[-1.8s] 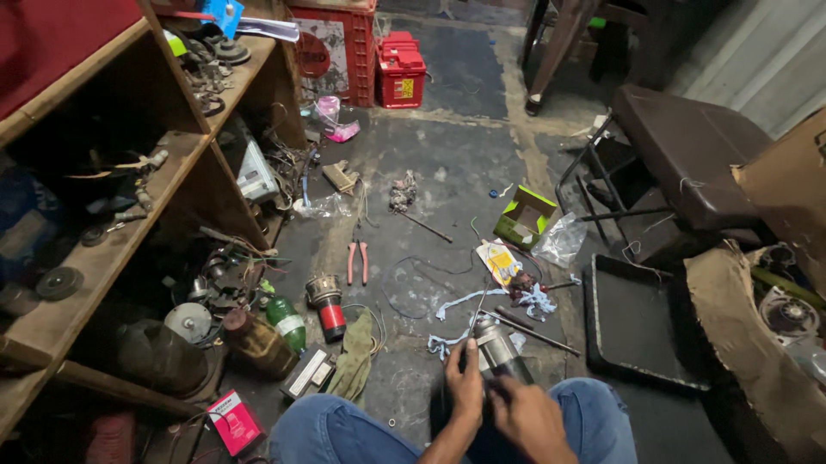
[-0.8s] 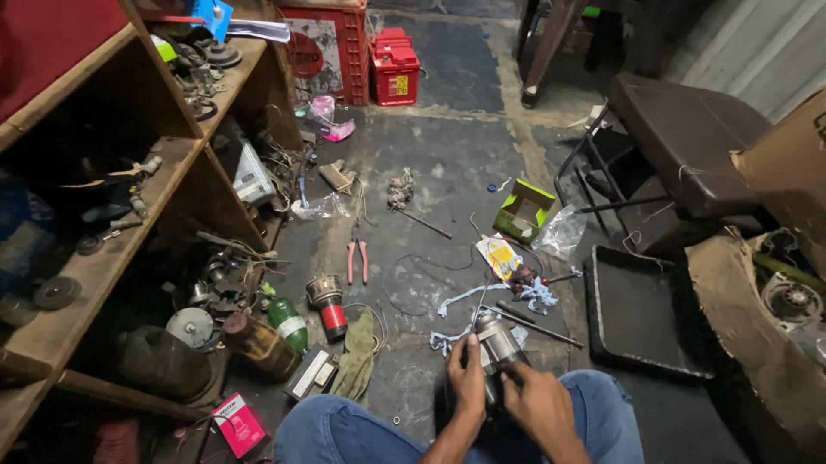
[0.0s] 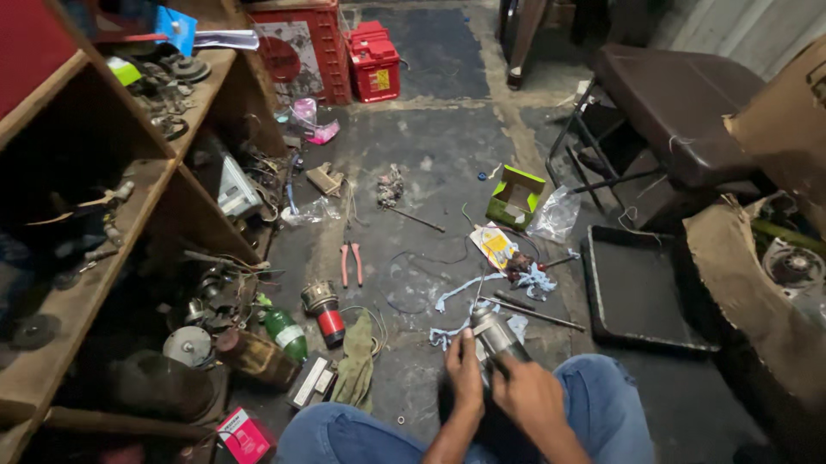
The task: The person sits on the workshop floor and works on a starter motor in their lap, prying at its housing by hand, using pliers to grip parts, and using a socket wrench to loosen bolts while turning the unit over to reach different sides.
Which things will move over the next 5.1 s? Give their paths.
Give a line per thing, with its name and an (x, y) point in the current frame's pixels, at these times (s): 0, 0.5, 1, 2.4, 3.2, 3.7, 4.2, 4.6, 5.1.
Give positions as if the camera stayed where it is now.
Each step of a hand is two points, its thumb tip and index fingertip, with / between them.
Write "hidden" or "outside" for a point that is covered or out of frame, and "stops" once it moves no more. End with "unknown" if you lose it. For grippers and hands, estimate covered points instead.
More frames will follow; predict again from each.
silver and black starter motor: (498, 348) (483, 359) (486, 362) (497, 358) (495, 363) (492, 375) stops
small brown abrasive block: (499, 365) (497, 367) (495, 375) (508, 369) (501, 387) (503, 405) (499, 396) (492, 401) (498, 403)
left hand: (466, 331)/(473, 329) (449, 343)/(462, 336) (452, 349)/(464, 345) (464, 340)/(478, 338) (462, 344)/(473, 342) (457, 353)/(469, 352) stops
right hand: (495, 371)/(498, 362) (492, 372)/(492, 363) (487, 381)/(488, 371) (501, 378)/(501, 363) (500, 395)/(500, 376) (497, 408)/(495, 390) (492, 402)/(492, 388) (489, 409)/(487, 389) (493, 409)/(492, 392)

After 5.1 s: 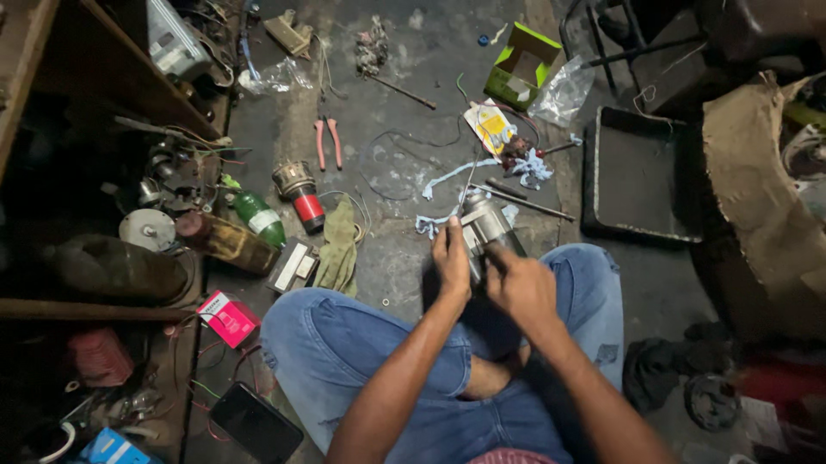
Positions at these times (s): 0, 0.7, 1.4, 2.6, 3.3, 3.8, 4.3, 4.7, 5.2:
silver and black starter motor: (485, 237) (489, 231) (493, 221) (495, 212) stops
small brown abrasive block: (494, 260) (491, 250) (497, 236) (497, 234) (496, 234) (493, 234) (489, 229) (489, 228) (500, 230)
left hand: (452, 222)/(463, 221) (453, 215)/(466, 212) (464, 210)/(470, 207) stops
right hand: (489, 266)/(489, 251) (488, 255)/(489, 240) (492, 244)/(493, 237) (493, 240)/(492, 228) (493, 243)/(491, 224) (487, 245)/(491, 233) (491, 238)/(490, 222) (486, 237)/(490, 222) (496, 237)/(494, 227)

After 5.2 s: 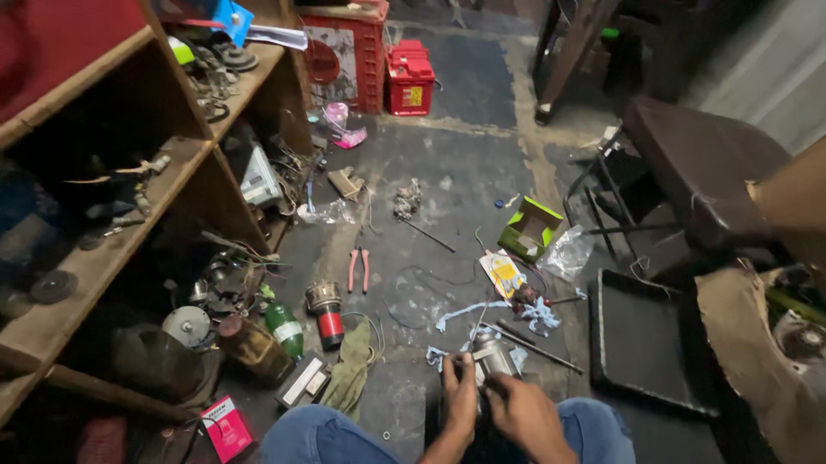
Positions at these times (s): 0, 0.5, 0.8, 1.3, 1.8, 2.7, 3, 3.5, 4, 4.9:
silver and black starter motor: (492, 367) (492, 368) (493, 366) (490, 367) (481, 374) (478, 377) (479, 382) (480, 386) (483, 407) (487, 417)
small brown abrasive block: (496, 387) (494, 386) (493, 385) (493, 384) (480, 390) (480, 393) (485, 398) (484, 401) (548, 368) (528, 325)
left hand: (466, 355)/(466, 352) (467, 353)/(469, 354) (468, 350)/(470, 353) (466, 349)/(467, 348) (453, 354)/(459, 354) (450, 360)/(458, 356) (449, 361)/(457, 357) (448, 364)/(456, 358) (455, 369)/(456, 366) (457, 386)/(455, 387)
right hand: (490, 394)/(490, 382) (489, 394)/(490, 382) (489, 393)/(490, 376) (489, 391)/(489, 378) (477, 394)/(475, 381) (480, 401)/(479, 387) (482, 410)/(483, 397) (482, 414)/(480, 399) (534, 375)/(538, 362) (500, 338)/(499, 319)

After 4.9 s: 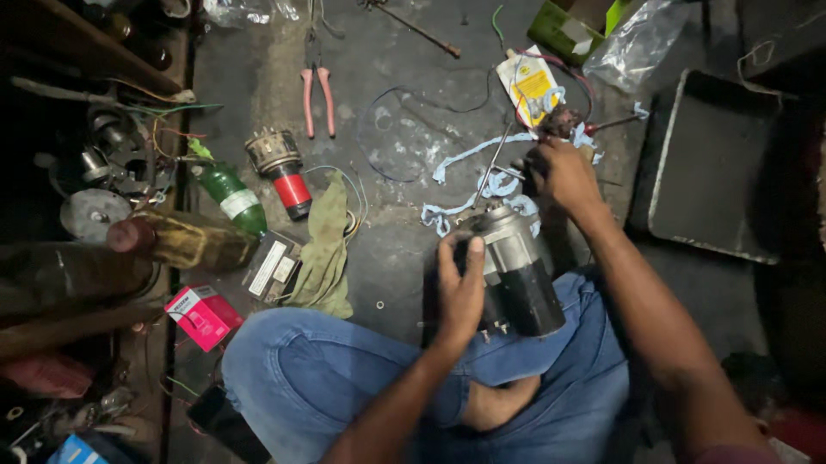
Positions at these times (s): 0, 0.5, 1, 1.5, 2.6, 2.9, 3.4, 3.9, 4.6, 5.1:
silver and black starter motor: (511, 273) (519, 272) (521, 269) (523, 267) (542, 227) (515, 227) (499, 228) (535, 241) (544, 251) (549, 270)
pink-handled pliers: (316, 85) (316, 85) (320, 75) (515, 67) (664, 195) (636, 194) (624, 193) (675, 215) (673, 225) (667, 245)
small brown abrasive block: (577, 157) (591, 145) stops
left hand: (475, 242)/(471, 238) (495, 240)/(480, 230) (519, 245)/(499, 228) (519, 233)/(491, 219) (539, 274)/(517, 202) (518, 266)/(484, 201) (515, 276)/(485, 189) (538, 282)/(524, 195) (537, 286)/(547, 214) (539, 299)/(552, 225)
right hand: (531, 169)/(532, 143) (423, 139)/(416, 120) (312, 122)/(318, 65) (528, 131)/(529, 104) (576, 217)/(582, 186) (553, 222)/(558, 197) (541, 230)/(552, 199) (575, 248)/(590, 211) (578, 259)/(593, 223) (596, 279)/(608, 243)

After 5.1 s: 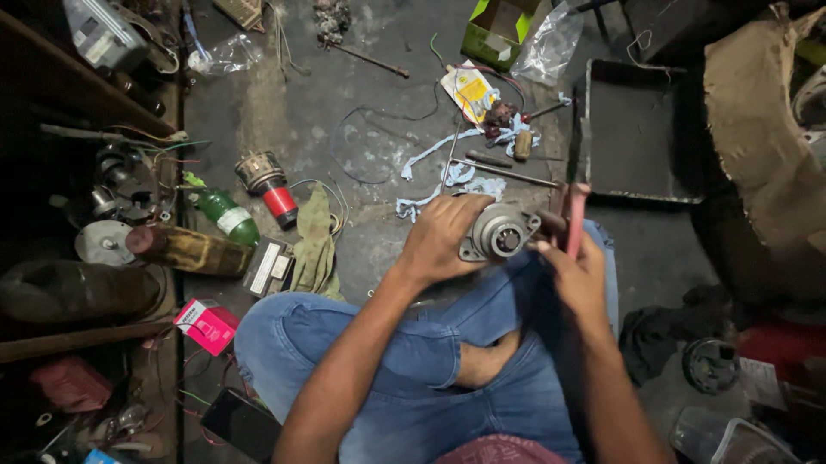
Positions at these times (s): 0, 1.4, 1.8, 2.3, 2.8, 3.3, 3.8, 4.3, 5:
silver and black starter motor: (496, 235) (502, 228) (499, 227) (503, 231) (502, 227) (499, 227) (495, 216) (482, 205) (478, 207)
pink-handled pliers: (574, 200) (554, 204) (554, 252) (556, 258) (558, 263) (557, 262) (550, 247) (518, 239) (560, 177)
left hand: (494, 261)/(489, 198) (495, 256)/(492, 193) (501, 259)/(494, 190) (511, 273)/(519, 194) (513, 257)/(523, 201) (510, 252)/(521, 205) (506, 233)/(515, 191) (494, 222)/(504, 182) (489, 228)/(499, 180)
right hand: (539, 243)/(543, 214) (581, 216)/(558, 203) (559, 291)/(561, 252) (560, 296)/(552, 260) (556, 301)/(554, 269) (547, 305)/(555, 270) (544, 287)/(551, 248) (493, 285)/(519, 242) (565, 209)/(561, 189)

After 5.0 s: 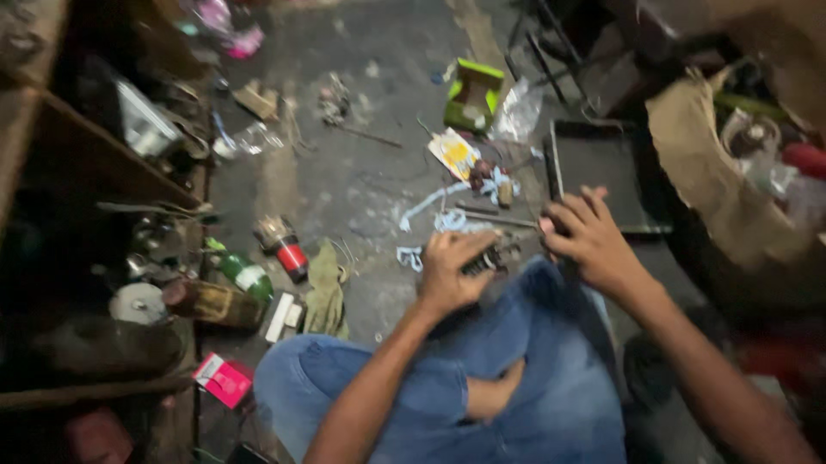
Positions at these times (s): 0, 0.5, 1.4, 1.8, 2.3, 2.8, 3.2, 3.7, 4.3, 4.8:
silver and black starter motor: (480, 259) (482, 256) (482, 249) (483, 244) (483, 242) (478, 241) (475, 241) (473, 241) (469, 242) (462, 237)
pink-handled pliers: (547, 228) (523, 281) (536, 275) (543, 256) (537, 261) (530, 253) (529, 258) (529, 253) (519, 251) (510, 241)
left hand: (492, 277)/(496, 234) (493, 272)/(496, 228) (504, 267)/(498, 224) (507, 262)/(499, 220) (504, 259)/(497, 217) (502, 255)/(496, 214) (499, 258)/(493, 215) (496, 258)/(490, 216) (491, 258)/(484, 218) (478, 252)/(471, 212)
right hand: (556, 255)/(549, 238) (513, 326)/(525, 292) (541, 310)/(537, 287) (550, 296)/(548, 265) (547, 288)/(540, 261) (538, 289)/(536, 259) (542, 290)/(532, 269) (540, 292)/(537, 250) (536, 278)/(526, 246) (519, 276)/(519, 247)

